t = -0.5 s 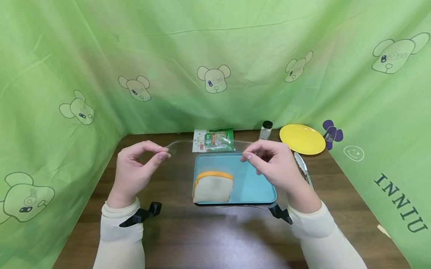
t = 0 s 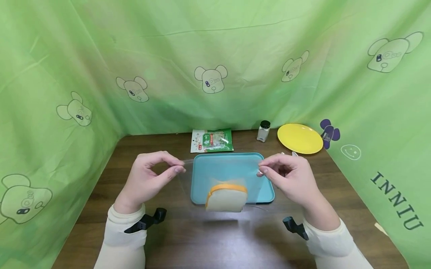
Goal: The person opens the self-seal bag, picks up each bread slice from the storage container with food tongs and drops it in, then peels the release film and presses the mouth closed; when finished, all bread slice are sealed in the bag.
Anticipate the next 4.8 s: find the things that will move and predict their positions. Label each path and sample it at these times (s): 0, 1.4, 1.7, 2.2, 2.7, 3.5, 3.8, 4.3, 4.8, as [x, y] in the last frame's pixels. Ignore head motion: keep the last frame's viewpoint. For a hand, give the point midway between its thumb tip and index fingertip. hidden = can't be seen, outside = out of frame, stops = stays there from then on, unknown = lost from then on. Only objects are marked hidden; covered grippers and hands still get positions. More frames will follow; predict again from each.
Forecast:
right hand: [266, 170] [257, 163] [256, 160] [256, 160] [257, 161] [259, 165] [259, 164] [256, 167] [256, 162]

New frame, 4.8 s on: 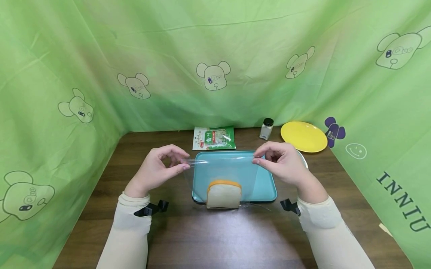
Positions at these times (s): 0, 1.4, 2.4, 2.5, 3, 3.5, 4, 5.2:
right hand: [259, 161] [259, 166] [211, 171] [209, 172] [206, 171] [215, 168] [223, 167] [250, 166]

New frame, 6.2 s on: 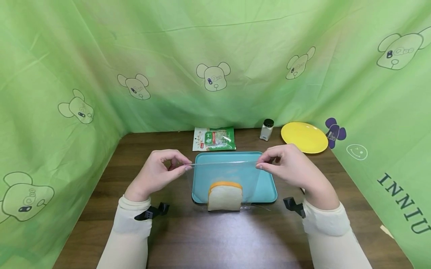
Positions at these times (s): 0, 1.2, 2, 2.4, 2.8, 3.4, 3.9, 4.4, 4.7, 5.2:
clear self-seal bag with bread: [224, 187] [225, 187] [209, 184] [193, 186] [178, 193] [163, 198] [162, 197] [163, 192] [162, 189] [162, 186]
left hand: [192, 169] [191, 169] [173, 163] [155, 163] [136, 169] [119, 176] [118, 173] [122, 166] [122, 162] [125, 157]
right hand: [262, 169] [263, 168] [251, 171] [233, 174] [214, 180] [195, 187] [193, 180] [192, 169] [190, 164] [189, 158]

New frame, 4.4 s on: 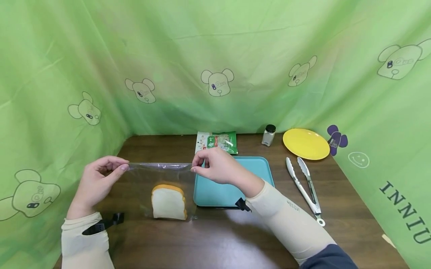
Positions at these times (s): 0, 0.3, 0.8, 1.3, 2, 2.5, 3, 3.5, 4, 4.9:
clear self-seal bag with bread: [165, 193] [164, 190] [164, 188] [164, 186] [164, 184] [165, 182] stops
left hand: [126, 167] [127, 163] [130, 158] [132, 156] [139, 153] [144, 152] [147, 154] [150, 156] stops
right hand: [194, 172] [193, 166] [191, 161] [189, 159] [188, 159] [191, 157] [192, 156] [196, 157] stops

